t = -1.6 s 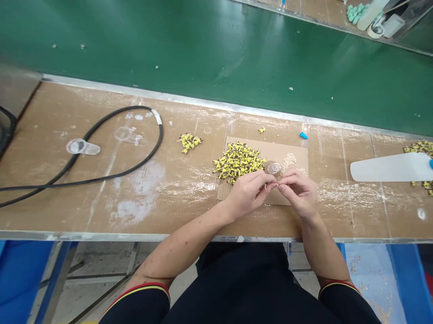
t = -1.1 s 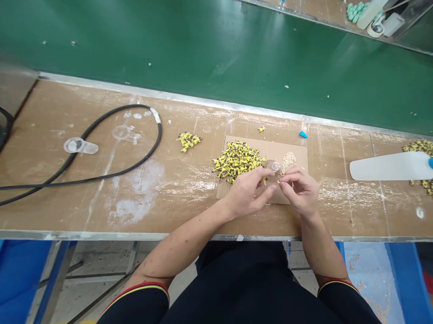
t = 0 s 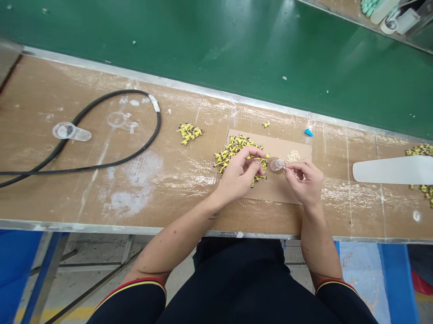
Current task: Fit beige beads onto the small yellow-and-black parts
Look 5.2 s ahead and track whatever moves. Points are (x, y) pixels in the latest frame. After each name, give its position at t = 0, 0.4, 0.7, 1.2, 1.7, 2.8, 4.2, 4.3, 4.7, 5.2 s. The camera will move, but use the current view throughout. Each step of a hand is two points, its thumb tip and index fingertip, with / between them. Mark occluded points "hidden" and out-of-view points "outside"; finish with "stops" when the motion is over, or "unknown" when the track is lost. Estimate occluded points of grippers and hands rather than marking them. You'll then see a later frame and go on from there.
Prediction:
small yellow-and-black part: (267, 157) (278, 181) (279, 181) (282, 182) (280, 182) (278, 185) (278, 184) (278, 185) stops
tiny beige bead: (283, 167) (287, 180) (287, 183) (284, 181) hidden hidden hidden hidden hidden hidden
left hand: (260, 163)/(264, 161) (279, 182)/(279, 176) (282, 183)/(279, 179) (281, 184)/(281, 182) (278, 182)/(282, 181) (272, 185)/(284, 177) (272, 184)/(278, 173) (272, 184)/(280, 176) (270, 185)/(280, 186) (270, 186)/(279, 180)
right hand: (287, 169)/(285, 171) (287, 180)/(288, 183) (287, 182)/(288, 186) (284, 183)/(284, 186) (283, 182)/(283, 186) (278, 187)/(281, 191) (278, 184)/(279, 189) (278, 185)/(280, 191) (277, 187)/(281, 192) (275, 189)/(279, 193)

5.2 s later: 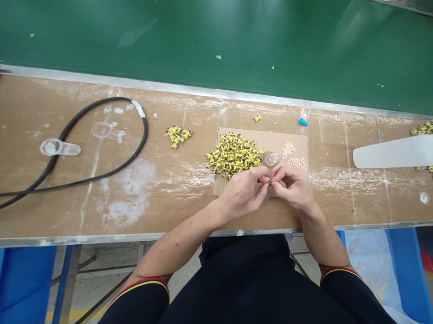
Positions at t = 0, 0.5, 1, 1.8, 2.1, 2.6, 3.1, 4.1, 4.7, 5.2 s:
small yellow-and-black part: (270, 183) (272, 184) (181, 131) hidden hidden hidden hidden hidden hidden hidden
left hand: (264, 183)/(271, 177) (265, 180)/(265, 173) (178, 137)/(179, 135) (208, 157)/(215, 154) (205, 158)/(213, 157) (208, 155)/(212, 156) (207, 150)/(214, 151) (209, 145)/(213, 147) stops
right hand: (271, 184)/(275, 189) (291, 176)/(284, 179) (290, 156)/(284, 155) (296, 155)/(293, 157) (299, 155)/(301, 157) (291, 157)/(287, 157) (286, 158)/(282, 159) (285, 159)/(280, 161) (284, 158)/(288, 161) (286, 156)/(294, 161)

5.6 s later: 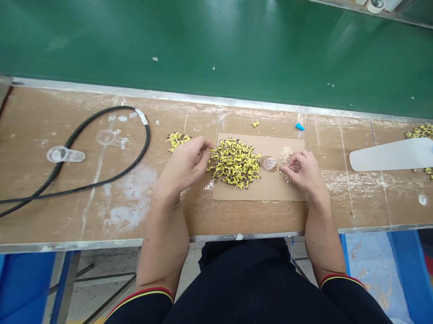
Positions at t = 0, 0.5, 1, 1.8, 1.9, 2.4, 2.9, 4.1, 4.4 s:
small yellow-and-black part: hidden hidden hidden hidden hidden (219, 152) (247, 164) (268, 179) (271, 181)
left hand: (207, 152)/(211, 153) (206, 152)/(211, 153) (206, 152)/(211, 152) (206, 152)/(211, 152) (206, 152)/(211, 152) (216, 153)/(221, 157) (242, 166)/(248, 168) (260, 180)/(274, 180) (268, 188)/(283, 186)
right hand: (281, 164)/(293, 167) (287, 166)/(295, 167) (283, 173)/(292, 170) (292, 176)/(294, 175) (291, 174)/(291, 174) (291, 172)/(290, 175) (293, 171)/(292, 175) (299, 171)/(300, 170) (304, 166)/(303, 164)

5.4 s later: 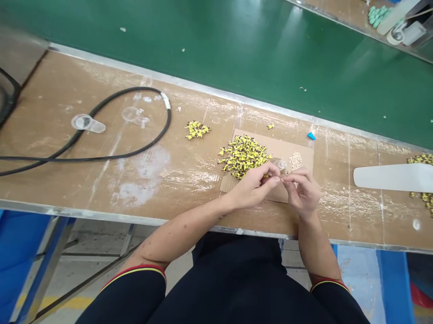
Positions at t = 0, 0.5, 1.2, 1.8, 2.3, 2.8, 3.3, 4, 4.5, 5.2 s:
small yellow-and-black part: (267, 177) (267, 157) (269, 158) (276, 176) (280, 179) (278, 178) (276, 178) (227, 145) (199, 126) hidden
tiny beige bead: (282, 180) (283, 166) (288, 168) (283, 176) (282, 179) hidden hidden hidden hidden hidden
left hand: (279, 179)/(276, 179) (258, 156)/(256, 155) (269, 162)/(266, 157) (277, 175)/(274, 170) (281, 180)/(278, 179) (275, 177)/(278, 178) (271, 177)/(275, 169) (248, 152)/(247, 148) (194, 127)/(196, 126) (236, 154)/(238, 157)
right hand: (286, 179)/(283, 179) (286, 168)/(283, 168) (290, 170)/(289, 169) (285, 176)/(284, 178) (282, 179)/(281, 181) (281, 178)/(279, 179) (278, 178)/(276, 180) (301, 174)/(302, 162) (300, 170)/(299, 169) (310, 167)/(306, 167)

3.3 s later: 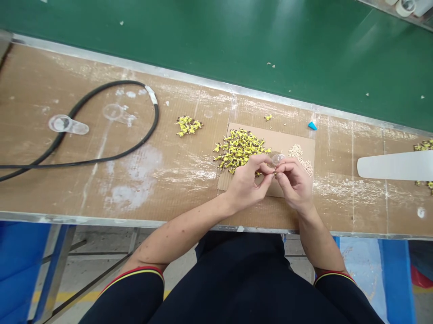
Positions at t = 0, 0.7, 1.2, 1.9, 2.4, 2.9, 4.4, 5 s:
small yellow-and-black part: (275, 174) (221, 141) (189, 121) hidden hidden hidden hidden hidden
tiny beige bead: hidden hidden hidden hidden (304, 161) (304, 163) (282, 181) (281, 182)
left hand: (269, 173)/(273, 165) (243, 148)/(242, 144) (184, 122)/(187, 121) (231, 150)/(235, 153) (226, 143)/(230, 148) (222, 138)/(228, 142) (280, 182)/(281, 185) (280, 183)/(275, 188)
right hand: (278, 173)/(275, 175) (301, 169)/(302, 155) (300, 163)/(300, 162) (310, 160)/(307, 159) (306, 161)/(305, 161) (308, 164)/(306, 166) (282, 182)/(288, 182) (280, 182)/(279, 184)

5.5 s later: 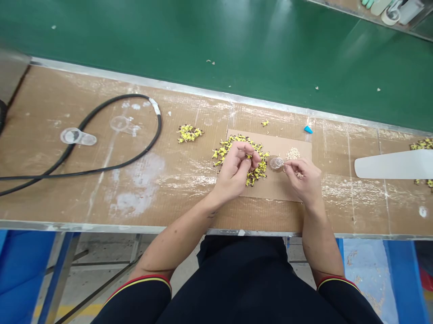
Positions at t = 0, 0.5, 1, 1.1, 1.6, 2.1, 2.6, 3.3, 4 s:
small yellow-and-black part: (250, 157) (262, 154) (263, 157) (265, 163) (272, 172) (272, 169) (269, 169) (276, 178) (276, 178)
tiny beige bead: (283, 165) (281, 163) (283, 162) (286, 164) (287, 173) (286, 176) (285, 177) (277, 176) hidden
left hand: (251, 159)/(252, 155) (258, 160)/(260, 152) (263, 162)/(259, 160) (266, 165)/(261, 163) (275, 173)/(273, 168) (277, 173)/(267, 169) (276, 174)/(263, 172) (282, 178)/(275, 176) (283, 181)/(275, 179)
right hand: (286, 165)/(283, 168) (283, 165)/(280, 168) (286, 164)/(283, 168) (287, 165)/(285, 168) (287, 174)/(286, 175) (286, 176)/(285, 179) (286, 177)/(285, 181) (279, 178)/(278, 180) (278, 177)/(277, 181)

